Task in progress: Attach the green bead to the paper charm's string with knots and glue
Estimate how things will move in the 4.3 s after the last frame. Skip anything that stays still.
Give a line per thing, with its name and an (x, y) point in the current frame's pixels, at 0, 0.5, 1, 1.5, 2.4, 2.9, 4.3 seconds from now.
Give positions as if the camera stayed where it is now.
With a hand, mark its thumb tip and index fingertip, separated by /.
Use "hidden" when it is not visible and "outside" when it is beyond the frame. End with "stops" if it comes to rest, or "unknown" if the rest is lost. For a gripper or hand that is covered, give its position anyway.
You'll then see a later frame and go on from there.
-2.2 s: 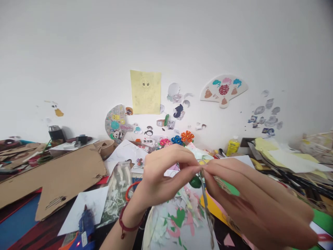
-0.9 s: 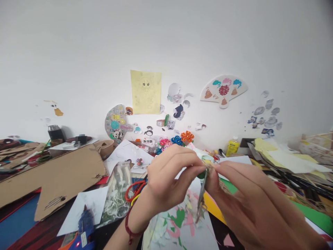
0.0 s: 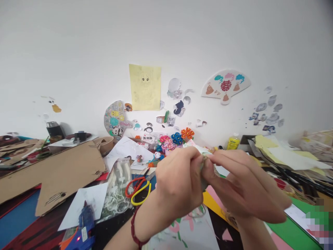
green paper character charm with twine loop and green bead: (204, 179) (204, 181) (198, 177) (203, 173) (192, 166) (207, 148) (230, 130)
left hand: (200, 158)/(203, 165) (200, 160)/(206, 167) (192, 155)/(197, 159) (196, 156)/(200, 161) (187, 150)/(195, 155) (196, 148)/(194, 141) (221, 160)/(210, 152)
right hand: (208, 157)/(210, 160) (209, 156)/(209, 162) (209, 156)/(207, 153) (211, 155)/(207, 158) (200, 157)/(200, 152) (215, 149)/(210, 154) (225, 150)/(219, 153)

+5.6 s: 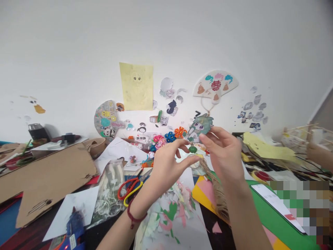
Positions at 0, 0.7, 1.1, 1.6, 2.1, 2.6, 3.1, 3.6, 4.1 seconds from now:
green paper character charm with twine loop and green bead: (201, 128) (194, 131) (193, 133) (193, 133) (193, 134) (194, 135) (193, 135) (196, 134) (199, 138)
left hand: (197, 155)/(190, 147) (183, 142)/(182, 141) (185, 144)/(184, 148) (185, 145)/(182, 152) (185, 146)/(183, 153) (184, 146)/(181, 152) (183, 146)/(180, 153) (182, 145)/(182, 149) (180, 145)/(182, 147)
right hand: (199, 135)/(203, 128) (194, 138)/(198, 131) (195, 143)/(196, 133) (194, 156)/(186, 152) (192, 159)/(184, 157) (193, 159)/(185, 161) (190, 157)/(184, 158) (186, 153)/(182, 159) (187, 152)/(184, 157)

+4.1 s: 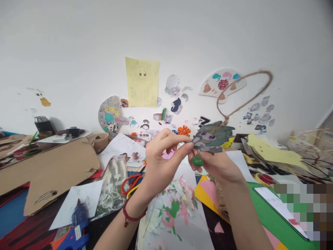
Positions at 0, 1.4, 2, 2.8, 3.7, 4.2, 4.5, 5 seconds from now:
green paper character charm with twine loop and green bead: (211, 137) (175, 159) (188, 171) (175, 180) (184, 181) (183, 179) stops
scissors with red and yellow handles: (137, 181) (137, 181) (140, 175) (157, 182) (164, 186) (159, 193) (161, 195) (161, 194)
left hand: (191, 144)/(193, 145) (131, 184)/(129, 186) (137, 183)/(134, 182) (167, 193)/(156, 195) (166, 199)/(154, 192) (161, 200)/(152, 184) (160, 200)/(151, 188) (158, 197)/(150, 190)
right hand: (197, 151)/(193, 156) (171, 168)/(176, 175) (179, 178)/(180, 178) (169, 190)/(171, 192) (172, 186)/(174, 188) (177, 187)/(179, 195) (176, 189)/(176, 195) (176, 190)/(180, 195)

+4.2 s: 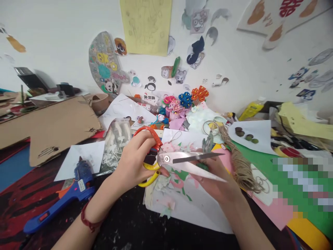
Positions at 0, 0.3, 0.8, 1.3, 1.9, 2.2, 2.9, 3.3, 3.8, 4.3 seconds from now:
green paper character charm with twine loop and green bead: (208, 145) (205, 147) (203, 147) (204, 145) (207, 150) (189, 151) (189, 149) (188, 149) stops
scissors with red and yellow handles: (169, 159) (172, 162) (172, 161) (169, 156) (158, 144) (165, 152) (156, 148) (158, 147) (161, 148) (163, 150)
left hand: (172, 167)/(160, 149) (171, 167)/(159, 153) (167, 163)/(158, 155) (166, 159)/(152, 156) (164, 158)/(161, 151) (182, 167)/(171, 160) (178, 162)/(165, 158) (174, 161)/(166, 157) (176, 163)/(169, 159) (176, 164)/(169, 160)
right hand: (200, 155)/(199, 163) (198, 158)/(194, 164) (197, 159)/(199, 164) (197, 158)/(202, 168) (193, 161)/(193, 164) (179, 166)/(184, 173) (177, 164)/(181, 172) (178, 163)/(182, 171) (180, 161)/(182, 167) (180, 161)/(182, 166)

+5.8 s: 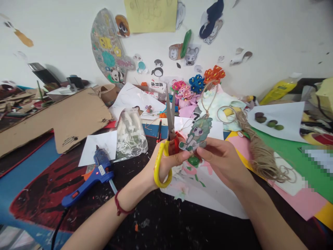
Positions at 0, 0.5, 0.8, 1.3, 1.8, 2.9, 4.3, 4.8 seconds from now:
green paper character charm with twine loop and green bead: (198, 133) (188, 146) (185, 150) (186, 149) (184, 154) (188, 157) (185, 164) (185, 164)
scissors with red and yellow handles: (171, 134) (175, 137) (176, 138) (165, 131) (162, 130) (174, 140) (181, 147) (178, 142)
left hand: (199, 153)/(192, 144) (188, 148)/(179, 146) (184, 146)/(177, 146) (184, 145)/(174, 144) (184, 145)/(174, 144) (186, 150)/(178, 147) (187, 157)/(179, 151) (185, 152)/(177, 149)
right hand: (196, 150)/(196, 155) (193, 146)/(197, 137) (186, 156)/(187, 146) (188, 154)/(184, 144) (189, 154)/(186, 146) (192, 156)/(187, 141) (192, 155)/(188, 156) (191, 155)/(189, 156)

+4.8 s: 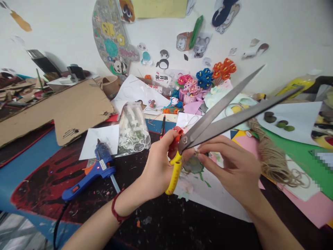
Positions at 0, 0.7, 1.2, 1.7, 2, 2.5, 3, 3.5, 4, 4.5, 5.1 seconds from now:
green paper character charm with twine loop and green bead: (194, 164) (206, 156) (194, 166) (191, 163) (190, 165) (189, 161) (203, 160) (213, 159) (210, 161) (210, 160) (213, 159)
scissors with red and yellow handles: (186, 140) (178, 141) (191, 146) (184, 136) (187, 139) (182, 135) (177, 136) (190, 148) (191, 150) (191, 150) (180, 143)
left hand: (195, 151)/(184, 146) (180, 152)/(166, 140) (197, 157)/(182, 152) (193, 151)/(183, 148) (195, 155)/(186, 150) (193, 150)/(183, 148) (189, 155)/(172, 136) (195, 165)/(178, 150) (190, 164)/(178, 152) (185, 163)/(178, 152) (182, 158)/(172, 143)
right hand: (200, 154)/(199, 155) (214, 147)/(214, 147) (197, 156)/(197, 157) (195, 157)/(194, 156) (195, 156)/(194, 155) (193, 156)/(192, 154) (211, 149)/(209, 150) (223, 148)/(222, 147) (220, 149)/(222, 146) (223, 149)/(222, 148) (220, 145)/(218, 147)

